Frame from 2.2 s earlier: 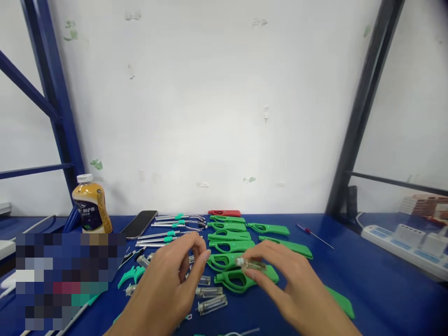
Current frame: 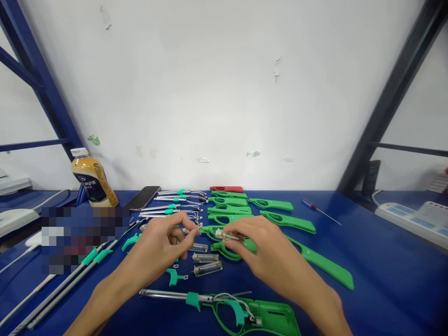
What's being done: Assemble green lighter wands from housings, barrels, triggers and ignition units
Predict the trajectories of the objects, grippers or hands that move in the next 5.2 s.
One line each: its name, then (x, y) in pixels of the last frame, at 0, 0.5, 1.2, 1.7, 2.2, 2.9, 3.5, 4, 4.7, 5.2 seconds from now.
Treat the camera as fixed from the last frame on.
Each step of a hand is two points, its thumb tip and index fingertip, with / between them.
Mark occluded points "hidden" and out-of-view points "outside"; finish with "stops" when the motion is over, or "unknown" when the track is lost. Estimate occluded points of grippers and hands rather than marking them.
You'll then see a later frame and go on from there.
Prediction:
clear plastic gas tank: (230, 236) (222, 242) (225, 239) (226, 239) (227, 238) (223, 241) (211, 245) (211, 245) (274, 280) (280, 295)
green lighter housing with metal barrel: (244, 313) (244, 313) (244, 313) (244, 313) (244, 313) (244, 313) (244, 313) (244, 313) (256, 321) (256, 321)
small white valve lever: (198, 229) (199, 230) (207, 237) (210, 241) (210, 241) (211, 244) (205, 245) (206, 246) (260, 274) (261, 292)
left hand: (200, 229)/(193, 238) (201, 227)/(200, 229) (209, 230)/(209, 241) (212, 232)/(210, 245) (214, 233)/(211, 249) (214, 245)/(208, 254) (212, 243)/(202, 257) (215, 244)/(203, 258) (243, 289)/(250, 294) (240, 286)/(246, 302)
right hand: (227, 241)/(221, 239) (219, 248)/(213, 246) (223, 240)/(218, 239) (225, 238)/(220, 239) (226, 236)/(220, 238) (223, 239)/(217, 241) (226, 237)/(207, 234) (224, 238)/(207, 236) (272, 281)/(269, 284) (281, 295)/(271, 298)

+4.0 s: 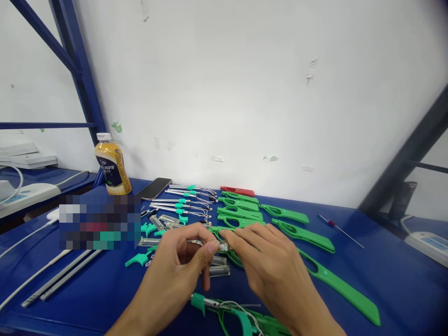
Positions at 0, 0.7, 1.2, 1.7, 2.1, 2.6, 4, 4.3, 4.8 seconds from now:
clear plastic gas tank: (225, 246) (289, 295) (293, 313) (286, 308) (286, 306) (286, 308) (290, 315) stops
green lighter housing with metal barrel: (245, 320) (262, 335) (262, 335) (261, 333) (261, 333) (262, 334) stops
small white valve lever: (221, 246) (273, 286) (271, 305) (265, 301) (265, 300) (265, 300) (267, 307) stops
left hand: (233, 247)/(217, 258) (253, 299)/(259, 305) (249, 295)/(255, 313) (249, 290)/(255, 306) (249, 289)/(256, 305) (251, 289)/(257, 304) (247, 298)/(258, 316) (246, 299)/(258, 317) (247, 302)/(259, 320)
right hand: (239, 241)/(221, 236) (286, 295)/(283, 299) (293, 313)/(283, 315) (288, 320)/(275, 312) (286, 319)/(274, 311) (287, 319)/(273, 310) (285, 324)/(279, 318) (285, 326)/(277, 320) (285, 325)/(275, 322)

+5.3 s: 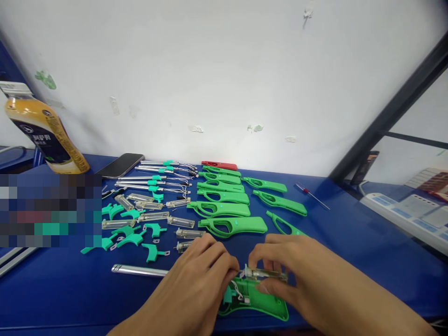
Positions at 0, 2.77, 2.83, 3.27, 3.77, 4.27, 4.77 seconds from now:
clear plastic gas tank: (266, 274) (239, 283) stops
green lighter housing with metal barrel: (240, 296) (225, 293) (226, 292) (225, 290) stops
small white valve lever: (245, 271) (229, 283) (229, 282) stops
right hand: (259, 281)/(253, 280) (248, 287)/(228, 278) (247, 284)/(228, 278) (242, 284)/(225, 273) (241, 283)/(226, 273) (242, 285)/(227, 271) (241, 287)/(226, 271)

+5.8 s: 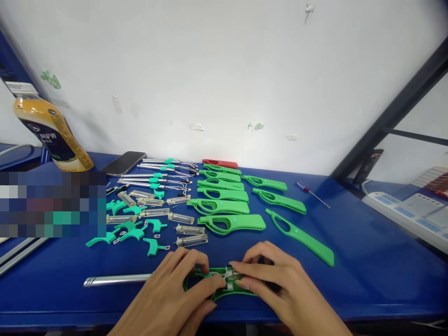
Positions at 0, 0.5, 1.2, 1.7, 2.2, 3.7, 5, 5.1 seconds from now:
green lighter housing with metal barrel: (226, 283) (225, 282) (222, 285) (224, 281) hidden (213, 294) stops
green housing cover half: (301, 235) (301, 235) (301, 235) (301, 235) (301, 235) (219, 293) (221, 289) (222, 289)
right hand: (238, 278)/(223, 265) (237, 278)/(223, 265) (236, 278)/(223, 266) (236, 278)/(234, 276) (284, 242)/(276, 236) (232, 294)/(224, 277) (230, 295)/(225, 290) (230, 295)/(225, 290)

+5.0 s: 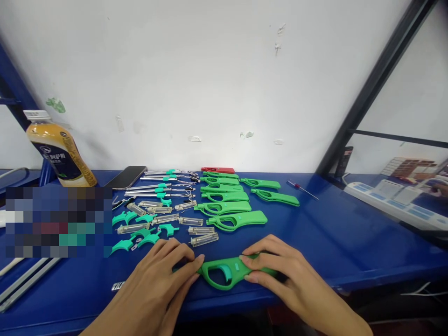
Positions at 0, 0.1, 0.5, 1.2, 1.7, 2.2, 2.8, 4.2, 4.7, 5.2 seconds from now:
green lighter housing with metal barrel: (231, 278) (231, 278) (231, 278) (236, 276) (236, 283) (236, 282) (235, 282) hidden (241, 305) (238, 299)
green housing cover half: (239, 270) (239, 270) (239, 270) (243, 269) (244, 278) (245, 277) (244, 277) hidden (253, 302) (247, 293)
left hand: (188, 270)/(211, 259) (187, 271)/(210, 259) (182, 273)/(208, 258) (189, 273)/(198, 256) (171, 279)/(205, 263) (174, 277)/(206, 261) (182, 276)/(208, 259) unknown
right hand: (247, 278)/(241, 276) (246, 278)/(241, 276) (245, 279)/(242, 275) (249, 281)/(237, 253) (252, 296)/(237, 260) (249, 292)/(234, 259) (242, 290)/(230, 259) unknown

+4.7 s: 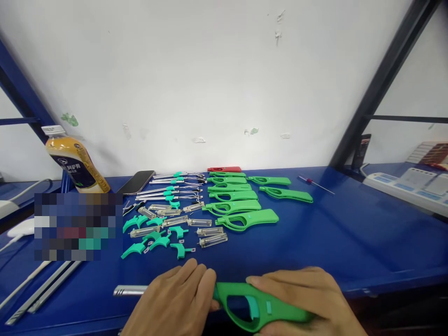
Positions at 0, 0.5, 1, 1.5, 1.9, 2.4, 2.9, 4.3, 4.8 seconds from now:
green lighter housing with metal barrel: (255, 308) (251, 302) (238, 284) (240, 286) (239, 284) (239, 279) (238, 276) stops
green housing cover half: (267, 306) (260, 296) (248, 273) (249, 275) (249, 274) (248, 290) (246, 286) stops
left hand: (200, 287)/(209, 296) (216, 304)/(227, 281) (217, 285)/(224, 268) (230, 301)/(234, 264) (224, 292)/(236, 267) (224, 291)/(236, 260) (225, 287)/(234, 257) stops
right hand: outside/(251, 286) (257, 315)/(251, 274) (256, 285)/(250, 272) (254, 284)/(247, 277) (255, 278)/(248, 276) (263, 254)/(255, 251) (252, 242)/(246, 240) (246, 208)/(239, 214) (273, 240)/(272, 247)

